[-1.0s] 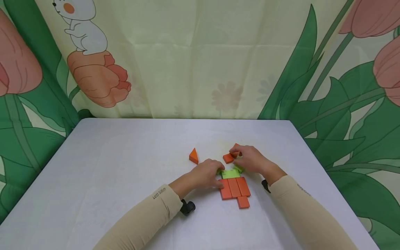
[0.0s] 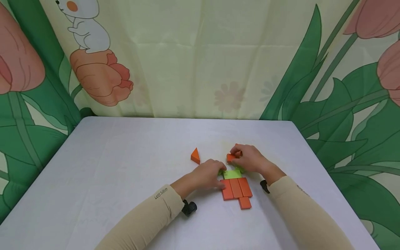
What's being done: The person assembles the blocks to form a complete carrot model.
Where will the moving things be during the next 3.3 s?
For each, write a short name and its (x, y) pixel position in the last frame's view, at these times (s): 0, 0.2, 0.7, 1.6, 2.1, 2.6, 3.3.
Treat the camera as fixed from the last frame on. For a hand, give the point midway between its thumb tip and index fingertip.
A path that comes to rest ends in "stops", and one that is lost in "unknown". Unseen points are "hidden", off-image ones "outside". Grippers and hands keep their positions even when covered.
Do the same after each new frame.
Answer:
small orange square block: (231, 158) (236, 160) (239, 189) (236, 202) stops
right hand: (234, 158) (239, 162) (241, 190) (237, 205) (237, 202) (236, 201) (244, 198)

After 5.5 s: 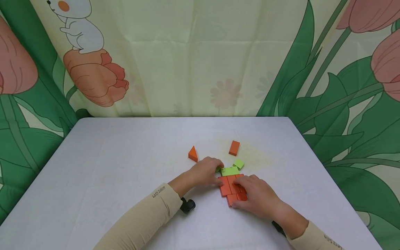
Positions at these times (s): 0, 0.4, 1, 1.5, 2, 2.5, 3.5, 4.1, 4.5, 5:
orange rectangular block: (234, 148) (234, 148) (234, 148) (234, 149) (233, 150) (233, 149) (241, 185) (242, 206) (241, 211) (241, 210)
right hand: (235, 195) (240, 176) (236, 147) (234, 147) (237, 148) (237, 149) (244, 186) (244, 208) stops

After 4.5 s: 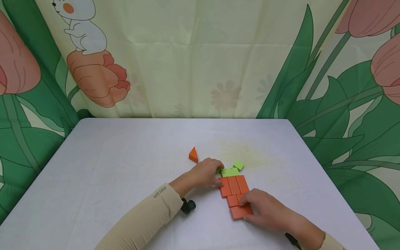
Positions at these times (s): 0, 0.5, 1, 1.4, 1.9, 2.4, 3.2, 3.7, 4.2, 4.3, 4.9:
orange triangular block: (193, 155) (193, 155) (193, 155) (193, 155) (193, 155) (193, 155) (192, 157) (191, 160) (188, 163) (189, 165) (208, 182)
left hand: (226, 178) (226, 178) (226, 178) (226, 178) (226, 178) (224, 172) (195, 156) (194, 158) (189, 164) (191, 165) (207, 184)
right hand: (244, 214) (243, 212) (242, 205) (245, 183) (243, 177) stops

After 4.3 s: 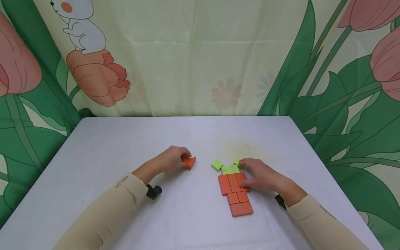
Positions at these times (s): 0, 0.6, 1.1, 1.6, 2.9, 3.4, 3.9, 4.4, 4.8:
orange triangular block: (189, 162) (208, 179) (228, 198) (281, 222) (285, 220) (285, 219) (273, 215) (251, 209) (242, 199)
left hand: (191, 163) (207, 181) (226, 197) (235, 203) (287, 226) (283, 223) (275, 221) (250, 211) (241, 199)

